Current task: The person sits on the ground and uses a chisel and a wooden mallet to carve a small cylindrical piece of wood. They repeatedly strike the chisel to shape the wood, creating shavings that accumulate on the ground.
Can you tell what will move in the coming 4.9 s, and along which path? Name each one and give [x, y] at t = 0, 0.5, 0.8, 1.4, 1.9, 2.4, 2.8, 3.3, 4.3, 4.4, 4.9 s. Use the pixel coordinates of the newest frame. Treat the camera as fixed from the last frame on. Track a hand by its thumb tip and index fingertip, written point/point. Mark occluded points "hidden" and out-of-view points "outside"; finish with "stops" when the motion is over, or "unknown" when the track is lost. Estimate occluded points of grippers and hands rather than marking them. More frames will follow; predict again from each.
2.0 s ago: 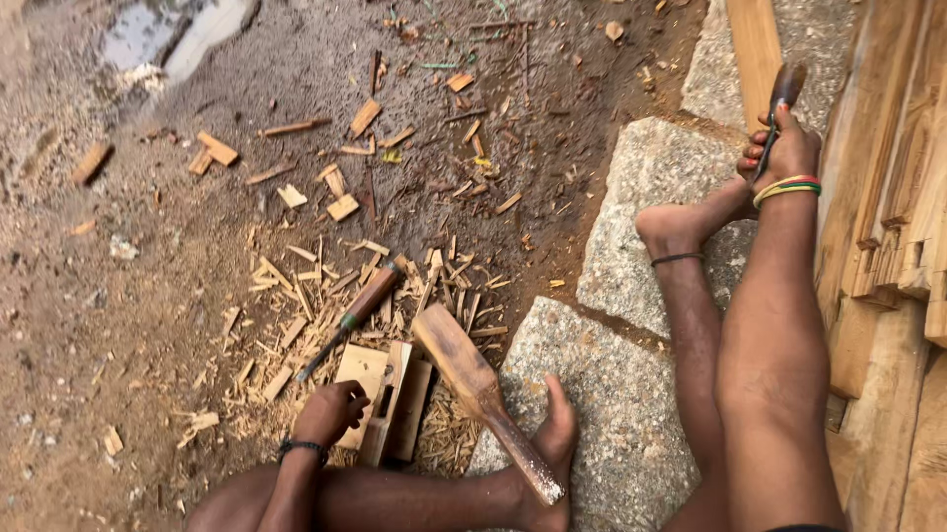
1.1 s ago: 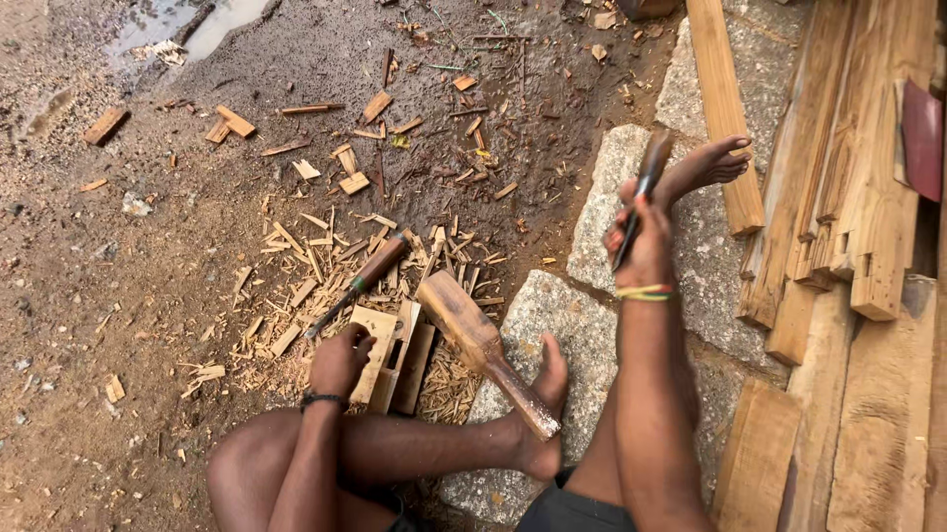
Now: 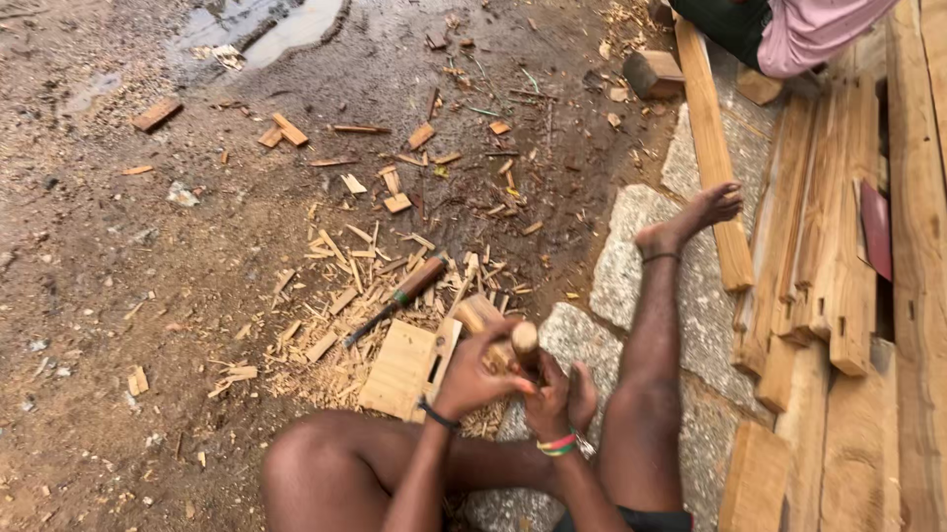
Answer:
wide flat chisel with wooden handle: [525, 355] [530, 393] [501, 404] [494, 392] [467, 385] [479, 381] [471, 386] [469, 387] [479, 397] [477, 387] [459, 390]
left hand: [531, 391]/[518, 325] [574, 395]/[557, 394] [531, 382]/[521, 388] [510, 356]/[504, 362] [502, 353]/[490, 357] [515, 359]/[500, 361] [542, 382]/[538, 380] [538, 386]/[531, 387] [522, 369]/[509, 373] [513, 363]/[502, 366] [531, 383]/[520, 375]
right hand: [522, 364]/[525, 350] [542, 409]/[528, 395] [542, 407]/[517, 398] [555, 381]/[514, 389] [472, 390]/[472, 381] [438, 359]/[450, 353] [448, 366]/[467, 367] [443, 395]/[464, 376] [404, 350]/[429, 356] [413, 309]/[424, 320] [444, 359]/[454, 378]

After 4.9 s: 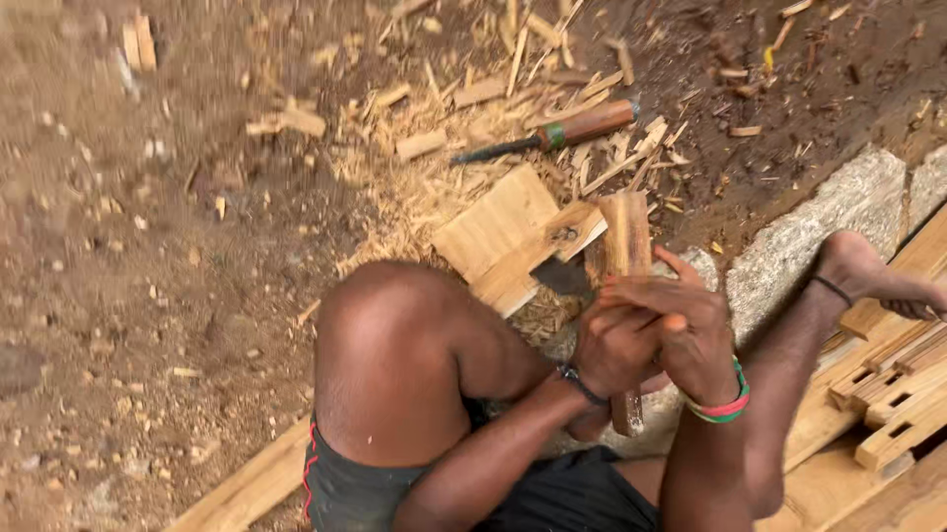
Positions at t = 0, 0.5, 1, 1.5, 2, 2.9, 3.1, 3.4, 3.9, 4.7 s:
wide flat chisel with wooden handle: [599, 300] [610, 287] [626, 291] [655, 263] [569, 307] [622, 250] [618, 250] [622, 238] [618, 255] [630, 239]
wooden mallet: [627, 259] [627, 259] [627, 259] [627, 259] [627, 259] [624, 299] [626, 289] [626, 286] [604, 291] [860, 309]
left hand: [669, 339]/[667, 323] [675, 288]/[664, 284] [678, 320]/[668, 312] [705, 293]/[690, 285] [594, 334]/[586, 304] [659, 280]/[640, 276] [658, 270]/[642, 264] [660, 258]/[637, 253] [654, 273]/[635, 257] [661, 260]/[632, 248]
right hand: [669, 329]/[613, 296] [809, 339]/[758, 209] [705, 326]/[641, 272] [705, 273]/[671, 231] [624, 385]/[646, 367] [607, 337]/[608, 335] [594, 327]/[606, 295] [608, 324]/[600, 304] [582, 332]/[575, 314] [717, 336]/[758, 319]

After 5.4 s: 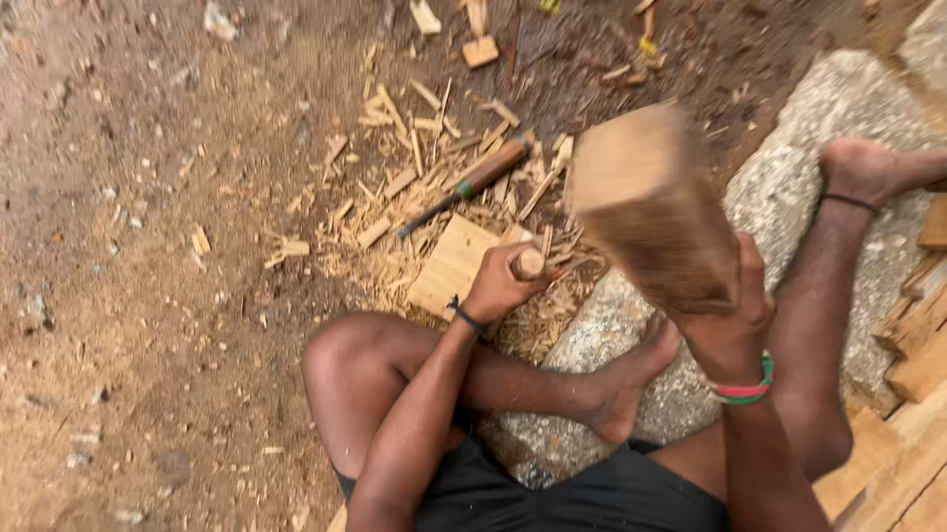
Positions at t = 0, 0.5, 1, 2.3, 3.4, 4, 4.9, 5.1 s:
wide flat chisel with wooden handle: [525, 266] [519, 275] [529, 277] [549, 309] [521, 287] [516, 282] [520, 276] [518, 273]
wooden mallet: [669, 236] [666, 271] [648, 284] [548, 232] stops
left hand: [557, 278]/[536, 276] [554, 283]/[535, 279] [555, 287]/[546, 273] [596, 317]/[594, 306] [574, 298]/[572, 301] [577, 289]/[565, 295] [577, 287]/[567, 285] [568, 282]/[566, 274]
right hand: [669, 291]/[739, 242] [654, 337]/[736, 287] [634, 341]/[708, 291] [657, 290]/[642, 268] [546, 269]/[536, 278] [468, 253]/[494, 268] [523, 257]/[517, 265] [521, 242]/[516, 246]

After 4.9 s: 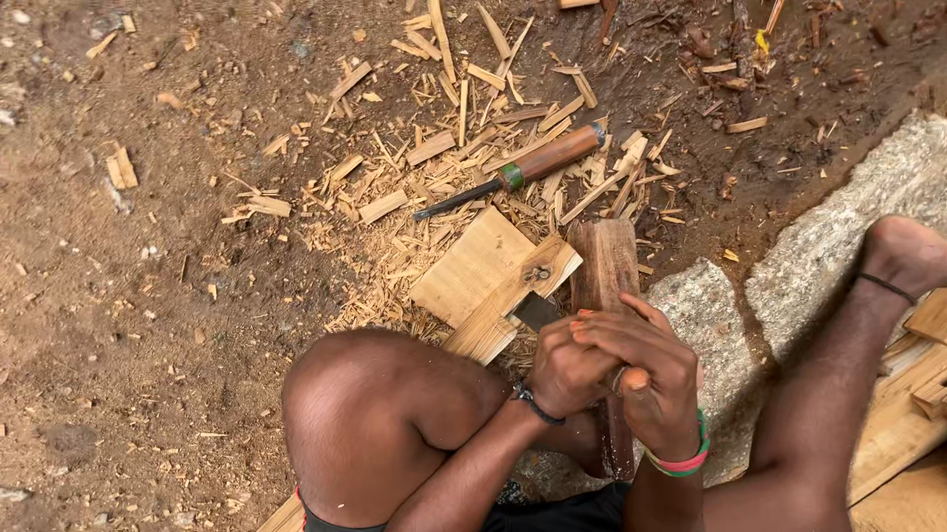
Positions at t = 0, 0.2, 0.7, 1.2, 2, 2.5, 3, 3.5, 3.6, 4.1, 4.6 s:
wide flat chisel with wooden handle: [577, 343] [579, 342] [551, 318] [527, 306] [603, 366] [576, 360] [564, 342] [581, 322] [571, 307] hidden hidden
left hand: [625, 355]/[616, 352] [617, 348]/[622, 343] [617, 334]/[610, 320] [605, 335]/[596, 319] [647, 392]/[648, 389] [640, 370]/[633, 363] [624, 343]/[615, 340] [632, 328]/[620, 314] [619, 317]/[625, 293] [618, 287]/[604, 274] [629, 294]/[616, 274]
right hand: [634, 379]/[583, 335] [645, 370]/[592, 317] [532, 332]/[550, 318] [581, 359]/[565, 313] [659, 459]/[633, 416] [585, 429]/[599, 397] [573, 404]/[582, 374] [700, 446]/[658, 328] [565, 364]/[560, 298] [527, 338]/[532, 311] [510, 448]/[517, 412]

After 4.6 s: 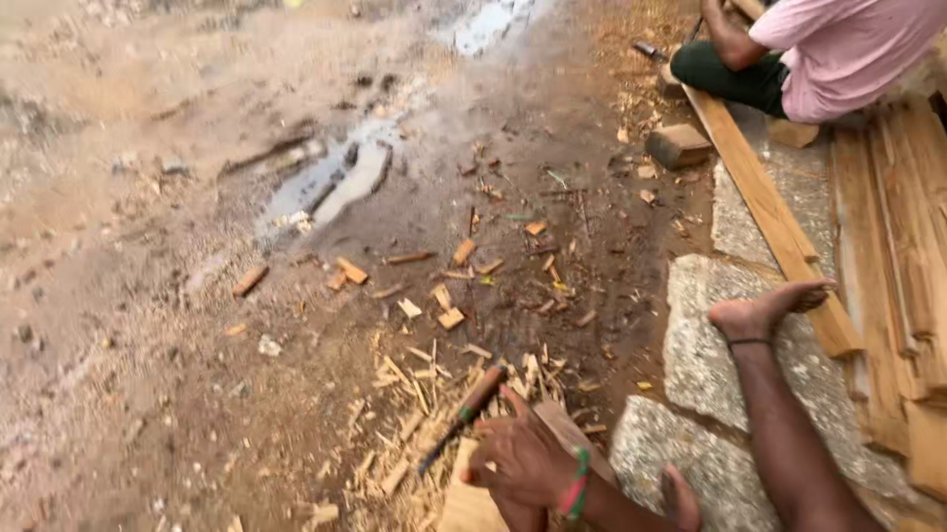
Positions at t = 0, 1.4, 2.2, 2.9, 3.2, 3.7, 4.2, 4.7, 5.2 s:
wide flat chisel with wooden handle: hidden [539, 510] [592, 481] [678, 507] [642, 499] [676, 473] [694, 465] [660, 460] [643, 355]
long wooden beam with mortise: [455, 378] [455, 378] [433, 324] [414, 298] [461, 328] [449, 337] [431, 328] [448, 339] [460, 361]
left hand: [519, 345]/[505, 336] outside outside outside outside outside outside outside outside
right hand: [470, 479]/[489, 482] outside/[517, 489] [568, 501]/[556, 500] [634, 504]/[619, 500] [611, 505]/[597, 500] [643, 484]/[627, 488] [660, 472]/[647, 478] [626, 466]/[611, 469] [623, 371]/[629, 381]

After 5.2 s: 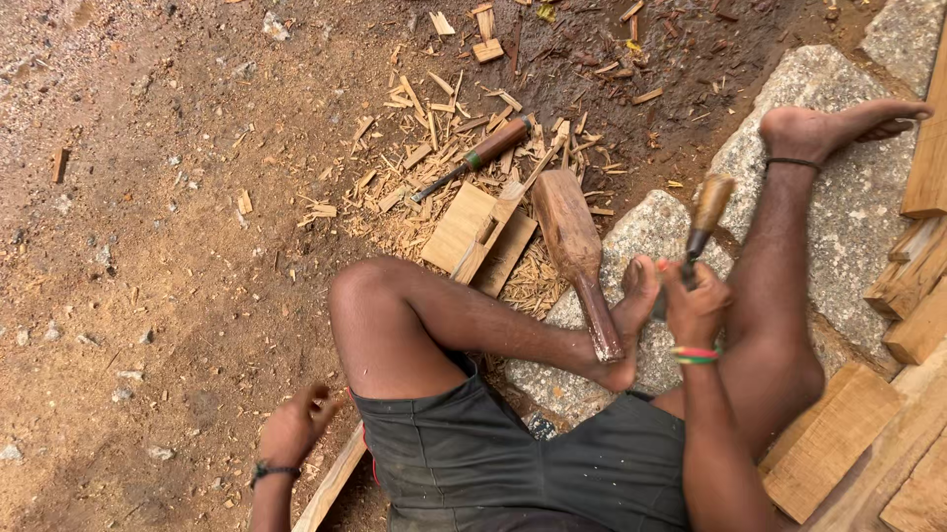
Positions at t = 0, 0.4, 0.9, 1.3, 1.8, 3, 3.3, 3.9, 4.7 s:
wide flat chisel with wooden handle: [694, 248] [697, 262] [683, 264] stops
narrow chisel with green band: [472, 160] [472, 160] [482, 119] [498, 111] [461, 145] [441, 229] [479, 237] [495, 213] [516, 181]
left hand: [337, 403]/[325, 392] [382, 179]/[366, 179] [502, 145]/[482, 121] [495, 149]/[485, 117] [499, 167]/[488, 162] [399, 217]/[381, 203] [424, 218]/[410, 199] [495, 204]/[475, 163] [546, 210]/[531, 182]
right hand: [665, 263]/[670, 275] [675, 271]/[690, 283] [680, 260]/[698, 262] [577, 279]/[609, 269] [566, 289]/[600, 291] [753, 162]/[767, 146] unknown

